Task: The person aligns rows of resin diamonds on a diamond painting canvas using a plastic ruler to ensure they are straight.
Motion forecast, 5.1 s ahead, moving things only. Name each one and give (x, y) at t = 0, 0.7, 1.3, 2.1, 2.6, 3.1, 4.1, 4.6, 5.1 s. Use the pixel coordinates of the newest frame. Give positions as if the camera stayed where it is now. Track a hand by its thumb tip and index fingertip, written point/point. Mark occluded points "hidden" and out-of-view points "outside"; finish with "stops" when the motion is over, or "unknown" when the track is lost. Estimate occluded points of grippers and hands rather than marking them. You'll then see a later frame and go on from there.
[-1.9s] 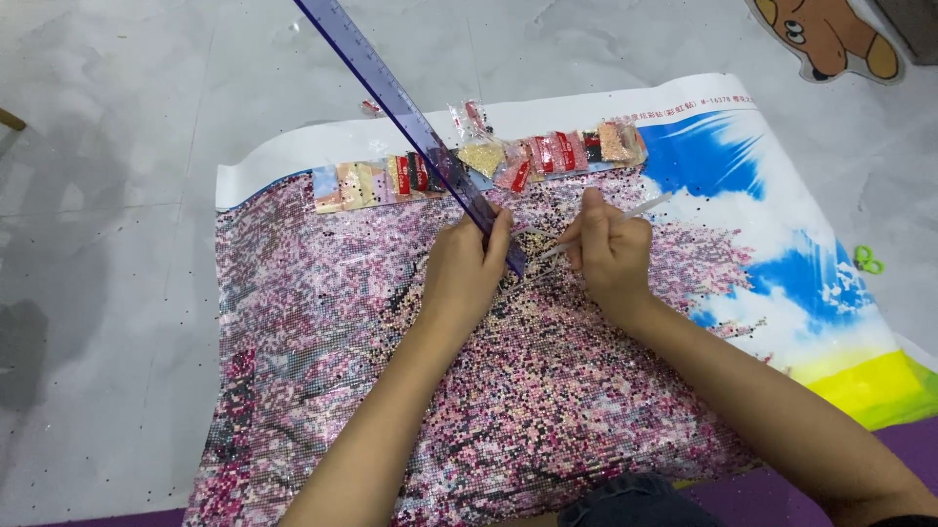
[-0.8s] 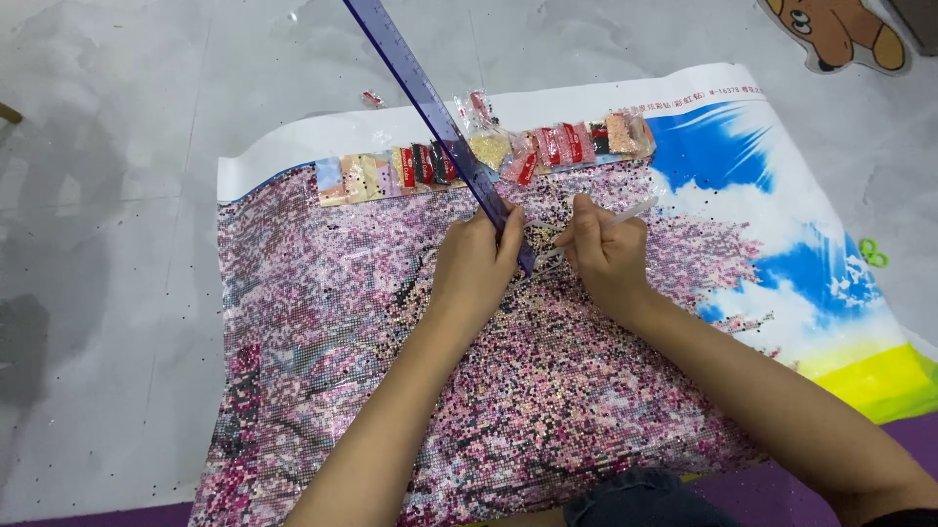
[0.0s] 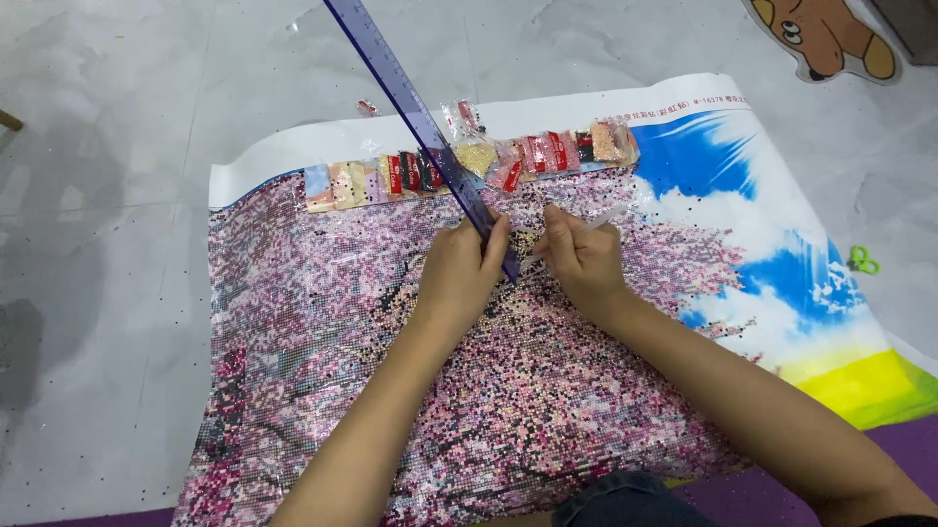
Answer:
thin white diamond applicator pen: (576, 234) (572, 244) (569, 241) (583, 232) (588, 230) (581, 232) (567, 247) (580, 236) (570, 255)
right hand: (552, 214)/(535, 255) (551, 225)/(538, 260) (551, 222)/(538, 260) (568, 207)/(545, 251) (566, 206)/(541, 249) (565, 209)/(543, 255) (540, 228)/(535, 267) (562, 214)/(543, 257) (538, 233)/(535, 269)

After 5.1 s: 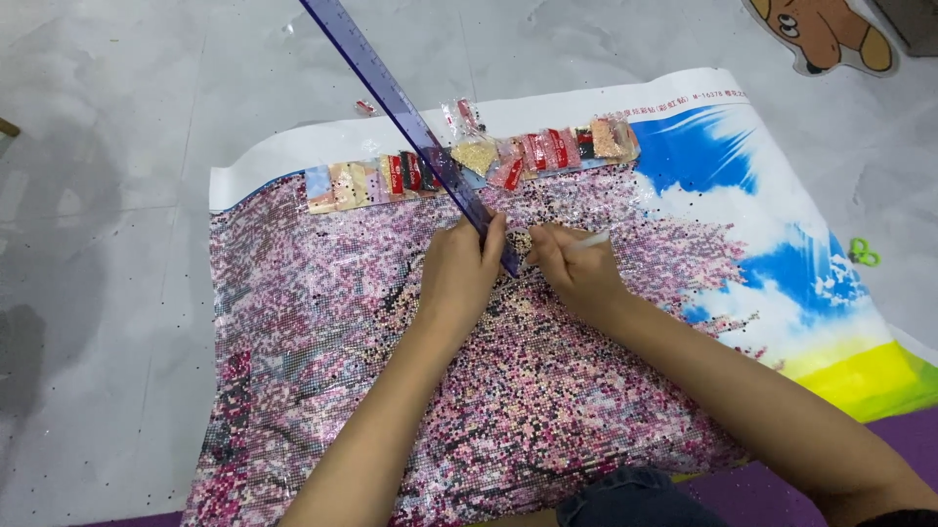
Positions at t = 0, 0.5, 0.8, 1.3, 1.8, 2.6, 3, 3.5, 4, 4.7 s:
translucent purple plastic ruler: (407, 117) (411, 119) (409, 116) (408, 115) (385, 118) (370, 118) (380, 119) (405, 113) (371, 107) (395, 120)
thin white diamond applicator pen: (569, 252) (577, 240) (564, 248) (577, 234) (595, 224) (566, 232) (561, 236) (553, 233) (665, 189) (631, 238)
right hand: (537, 230)/(534, 266) (560, 216)/(543, 259) (537, 227)/(538, 260) (555, 213)/(537, 255) (574, 200)/(548, 243) (541, 213)/(532, 255) (535, 217)/(528, 256) (529, 218)/(522, 247) (648, 166)/(612, 219) (606, 226)/(592, 273)

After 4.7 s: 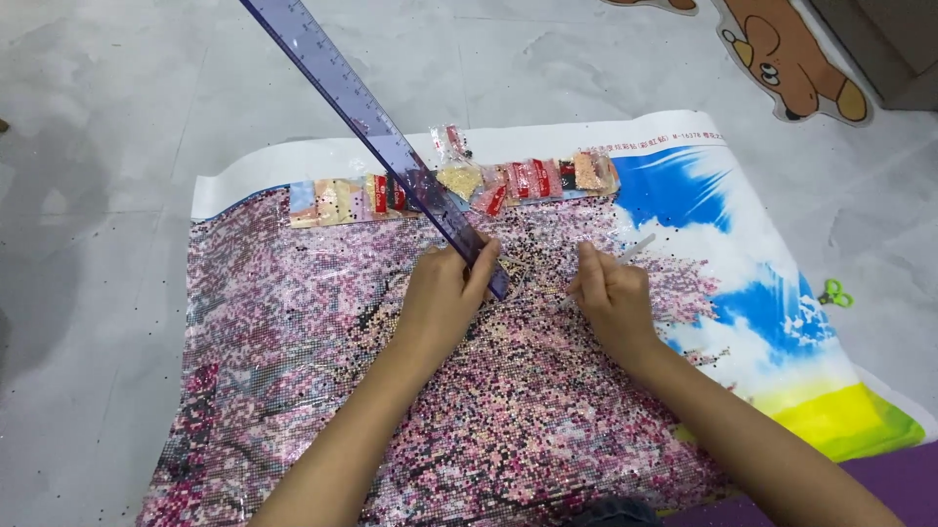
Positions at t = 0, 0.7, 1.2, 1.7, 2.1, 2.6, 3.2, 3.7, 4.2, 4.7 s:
translucent purple plastic ruler: (380, 138) (373, 133) (371, 134) (379, 139) (382, 141) (383, 140) (362, 132) (366, 132) (381, 137) (403, 138)
thin white diamond applicator pen: (610, 263) (593, 273) (582, 278) (608, 267) (602, 271) (592, 273) (613, 250) (533, 256) (534, 258) (543, 252)
left hand: (494, 249)/(494, 257) (491, 245)/(494, 257) (487, 246)/(490, 257) (492, 248)/(492, 254) (493, 248)/(491, 256) (491, 247)/(492, 255) (480, 237)/(480, 248) (475, 236)/(475, 257) (477, 239)/(477, 254) (478, 244)/(477, 257)
right hand: (585, 250)/(570, 296) (569, 254)/(566, 298) (557, 265)/(568, 302) (588, 247)/(573, 293) (576, 251)/(569, 298) (565, 257)/(564, 300) (583, 236)/(563, 280) (506, 233)/(504, 276) (512, 234)/(510, 277) (517, 228)/(511, 274)

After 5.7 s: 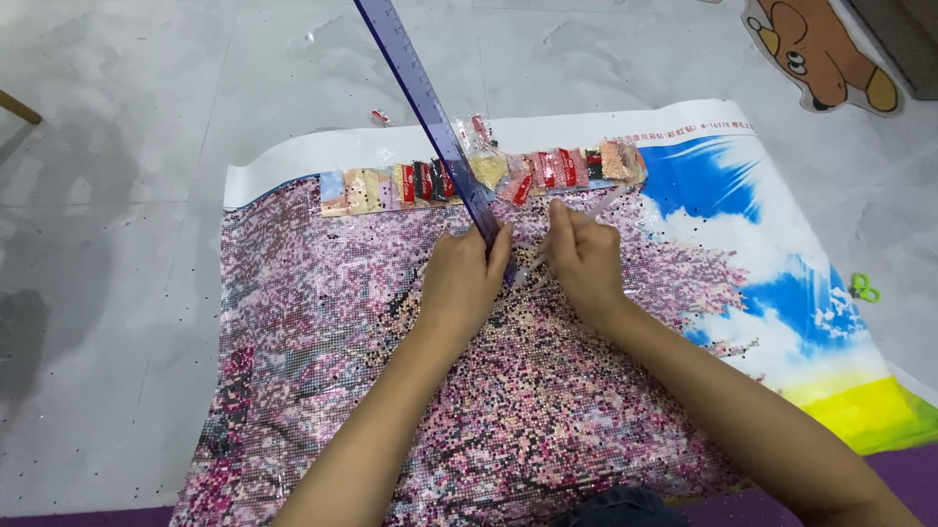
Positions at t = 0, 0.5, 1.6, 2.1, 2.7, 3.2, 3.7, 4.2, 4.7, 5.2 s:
translucent purple plastic ruler: (438, 127) (440, 128) (381, 123) (444, 134) (422, 132) (497, 148) (642, 169) (380, 135) (365, 147) (370, 151)
thin white diamond applicator pen: (575, 228) (556, 247) (641, 223) (629, 250) (632, 255) (668, 238) (678, 231) (614, 277) (594, 271) (601, 266)
left hand: (507, 231)/(502, 256) (507, 234)/(502, 255) (528, 234)/(524, 251) (549, 263)/(542, 267) (536, 251)/(529, 257) (556, 276)/(557, 279) (568, 302)/(559, 282) (468, 217)/(499, 226) (442, 204)/(471, 216) (446, 207)/(474, 218)
right hand: (555, 210)/(541, 255) (526, 230)/(529, 261) (626, 200)/(598, 253) (601, 235)/(589, 285) (604, 240)/(589, 285) (650, 214)/(612, 252) (677, 202)/(621, 236) (560, 287)/(559, 212) (548, 292)/(559, 202) (552, 281)/(565, 197)

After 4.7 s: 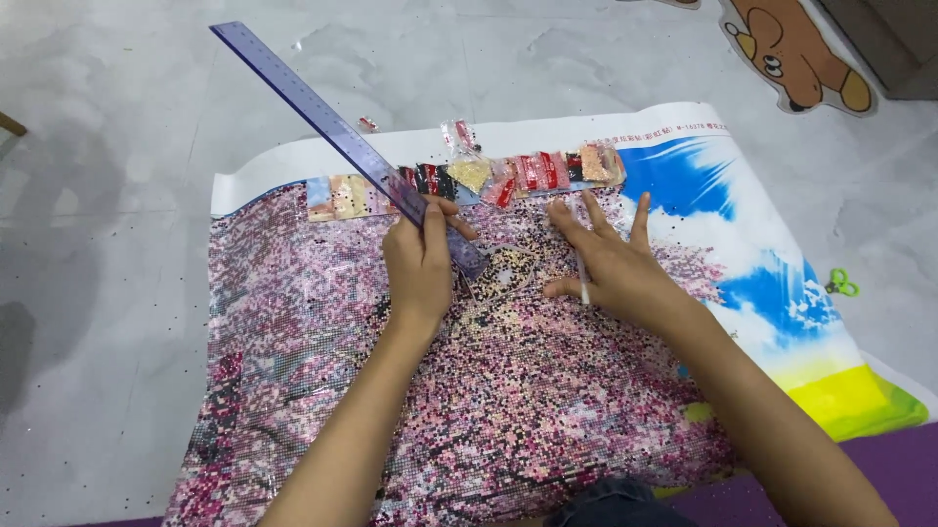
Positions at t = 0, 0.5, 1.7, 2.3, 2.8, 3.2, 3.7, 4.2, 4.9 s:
translucent purple plastic ruler: (356, 151) (361, 155) (395, 157) (279, 134) (302, 124) (332, 133) (354, 132) (409, 132) (446, 141)
thin white diamond applicator pen: (582, 269) (588, 264) (656, 205) (576, 233) (574, 229) (581, 234) (576, 240) (567, 242) (566, 268)
left hand: (432, 205)/(461, 217) (437, 209)/(464, 219) (462, 219)/(480, 231) (436, 193)/(457, 205) (447, 193)/(462, 209) (451, 200)/(465, 216) (461, 205)/(474, 219) (504, 228)/(504, 238) (502, 246)/(495, 281)
right hand: (538, 290)/(547, 203) (541, 279)/(553, 198) (693, 173)/(598, 180) (544, 203)/(552, 250) (560, 203)/(556, 250) (570, 201)/(560, 252) (562, 208)/(556, 257) (547, 212)/(546, 252) (556, 236)/(536, 290)

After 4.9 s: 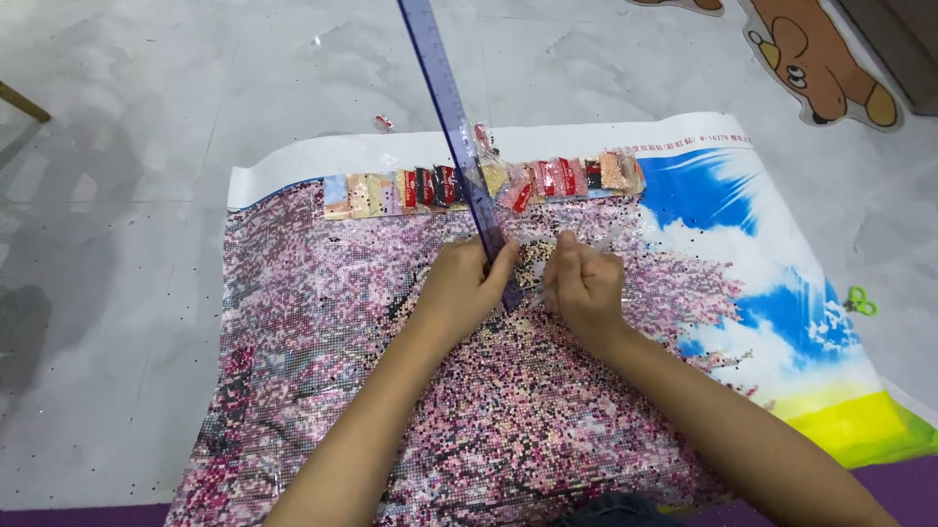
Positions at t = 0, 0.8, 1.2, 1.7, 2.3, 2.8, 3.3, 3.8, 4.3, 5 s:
translucent purple plastic ruler: (459, 139) (481, 143) (483, 145) (450, 140) (418, 134) (429, 136) (431, 139) (435, 139) (443, 139) (454, 143)
thin white diamond applicator pen: (577, 271) (574, 270) (573, 285) (614, 229) (585, 234) (582, 231) (580, 233) (583, 233) (577, 242) (550, 263)
left hand: (512, 247)/(505, 282) (520, 256)/(506, 288) (520, 254)/(506, 287) (508, 243)/(504, 276) (503, 233)/(504, 256) (503, 231)/(504, 254) (502, 233)/(503, 254) (504, 234)/(505, 254) (514, 241)/(511, 263) (515, 246)/(509, 269)
right hand: (568, 238)/(546, 292) (557, 246)/(549, 298) (546, 277)/(547, 297) (603, 197)/(578, 242) (543, 214)/(551, 254) (555, 206)/(556, 251) (557, 208)/(557, 255) (554, 210)/(554, 255) (550, 220)/(546, 271) (520, 252)/(541, 290)

